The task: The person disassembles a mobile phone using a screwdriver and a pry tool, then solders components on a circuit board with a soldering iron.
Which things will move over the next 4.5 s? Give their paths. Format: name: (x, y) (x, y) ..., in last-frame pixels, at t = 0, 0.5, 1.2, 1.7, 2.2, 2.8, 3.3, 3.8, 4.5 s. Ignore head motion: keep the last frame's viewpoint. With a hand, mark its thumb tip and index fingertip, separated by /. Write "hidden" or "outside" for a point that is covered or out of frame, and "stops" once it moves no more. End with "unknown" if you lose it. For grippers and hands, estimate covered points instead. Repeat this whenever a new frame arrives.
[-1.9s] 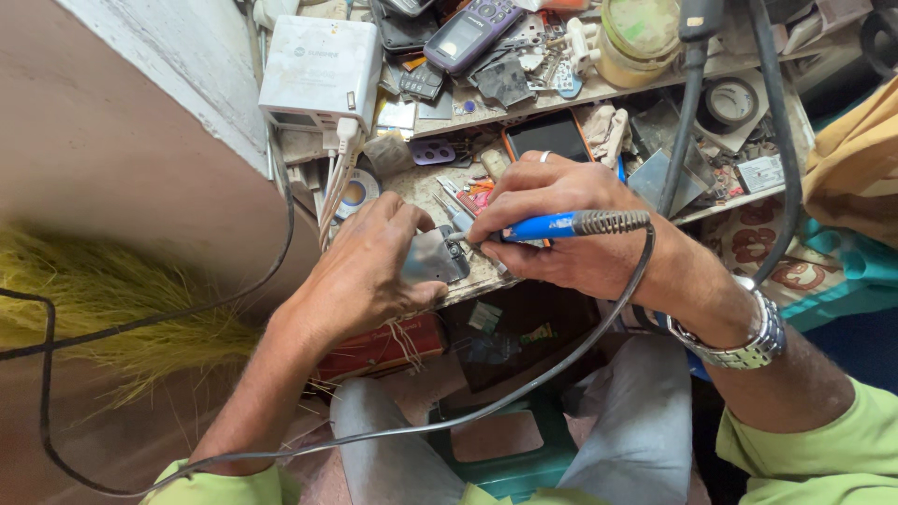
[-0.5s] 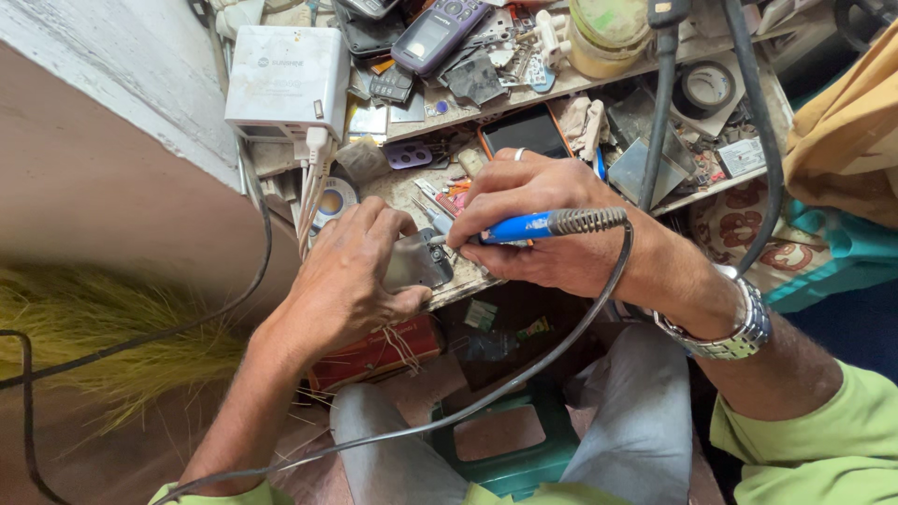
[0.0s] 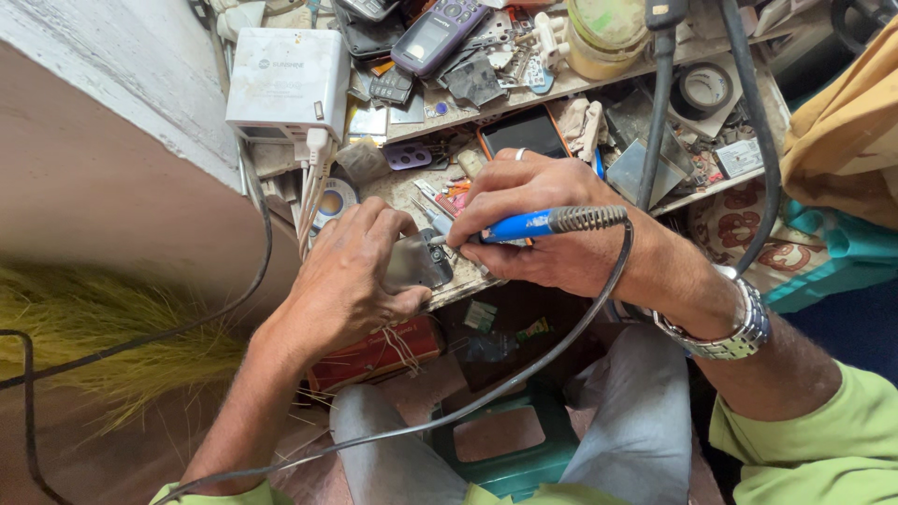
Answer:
blue soldering iron: (518, 226) (521, 221) (532, 215) (612, 201) (622, 236) (609, 265) stops
left hand: (421, 295)/(406, 231) (421, 296)/(408, 231) (418, 292)/(409, 233) (417, 296)/(401, 234) (418, 292)/(401, 228) (411, 296)/(404, 230) (406, 291)/(401, 230) (406, 289)/(399, 229) (391, 279)/(397, 232)
right hand: (477, 259)/(458, 238) (475, 257)/(458, 234) (477, 254)/(463, 225) (536, 229)/(529, 204) (556, 241)/(563, 200) (549, 273)/(559, 227) (551, 276)/(563, 230) stops

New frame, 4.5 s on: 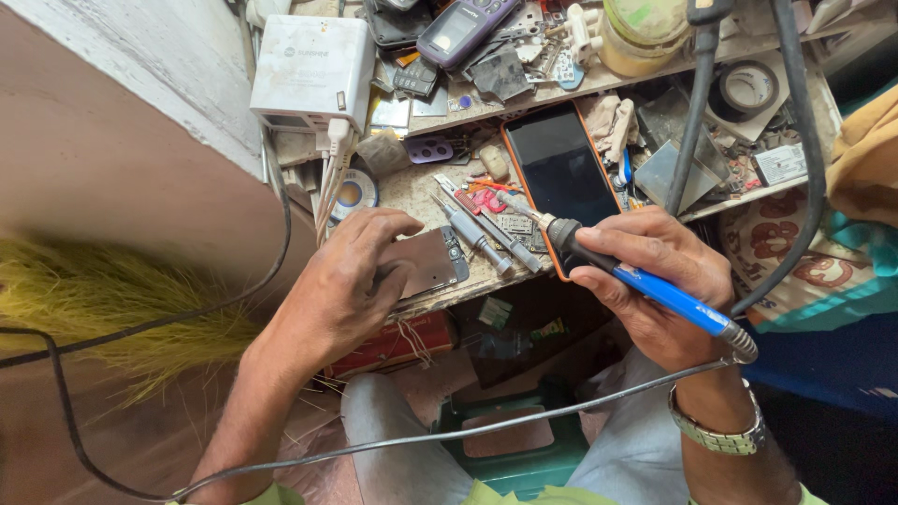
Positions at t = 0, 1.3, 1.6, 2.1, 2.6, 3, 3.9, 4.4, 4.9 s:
blue soldering iron: (631, 278) (619, 267) (621, 265) (617, 264) (602, 266) (600, 266) (602, 267) (605, 268) (611, 268)
thin metal phone backplate: (417, 264) (407, 259) (413, 264) (407, 262) (362, 269) (341, 284) (346, 282) (380, 276) (398, 268)
left hand: (405, 274)/(413, 227) (377, 241)/(384, 212) (381, 244)/(389, 213) (376, 248)/(392, 221) (343, 248)/(350, 244) (333, 256)/(332, 253) (338, 261)/(337, 252) (368, 251)/(376, 244) (374, 250)/(386, 239)
right hand: (573, 282)/(589, 235) (570, 269)/(585, 230) (572, 268)/(586, 228) (568, 266)/(582, 225) (554, 268)/(567, 226) (552, 268)/(563, 226) (555, 271)/(566, 229) (559, 271)/(573, 229) (564, 273)/(577, 230)

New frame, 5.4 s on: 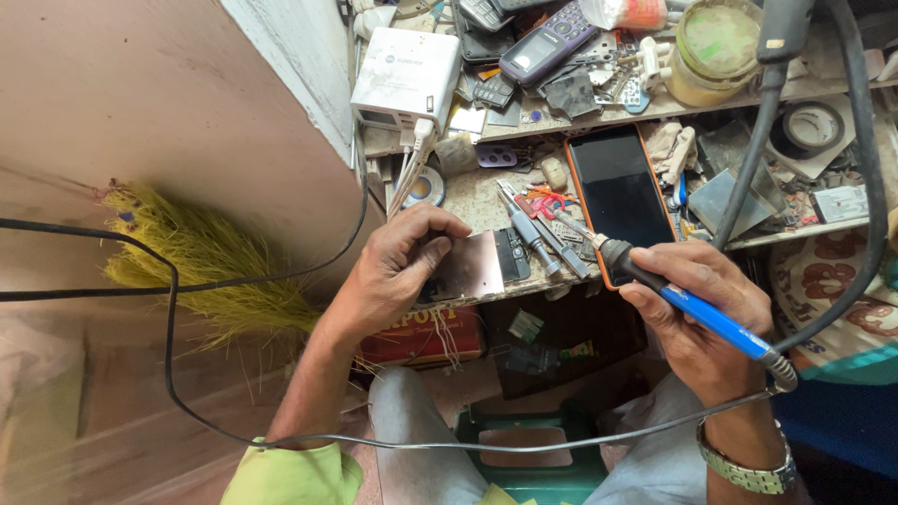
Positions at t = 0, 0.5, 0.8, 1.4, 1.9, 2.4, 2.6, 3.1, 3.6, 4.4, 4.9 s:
blue soldering iron: (671, 293) (670, 293) (669, 301) (661, 314) (663, 315) (679, 336) (646, 342) (605, 416) (482, 454) hidden hidden
left hand: (447, 244)/(459, 235) (448, 246)/(460, 235) (448, 243)/(459, 233) (450, 245)/(461, 233) (446, 248)/(458, 233) (414, 369)/(416, 353) (456, 473)/(464, 453) outside outside unknown
right hand: (622, 290)/(641, 253) (621, 290)/(639, 252) (617, 294)/(639, 256) (611, 297)/(627, 265) (614, 297)/(633, 267) (624, 297)/(642, 273) (606, 297)/(613, 279) (584, 374)/(590, 349) (493, 407)/(480, 386) outside unknown

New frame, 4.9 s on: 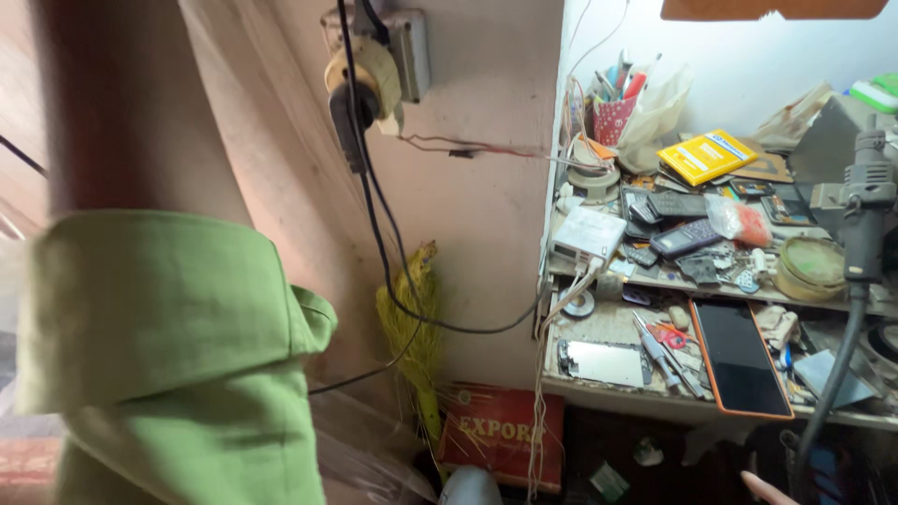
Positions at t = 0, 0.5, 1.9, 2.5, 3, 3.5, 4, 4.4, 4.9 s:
thin metal phone backplate: (605, 363) (605, 363) (616, 356) (613, 357) (614, 354) (612, 348) (600, 347) (589, 348) (601, 346)
left hand: (457, 290)/(444, 260) (550, 407)/(552, 370) (608, 379)/(610, 329) (604, 370)/(609, 327) (611, 372)/(618, 322) (610, 364)/(613, 302) (596, 365)/(594, 298) (587, 370)/(581, 301) (599, 364)/(597, 297)

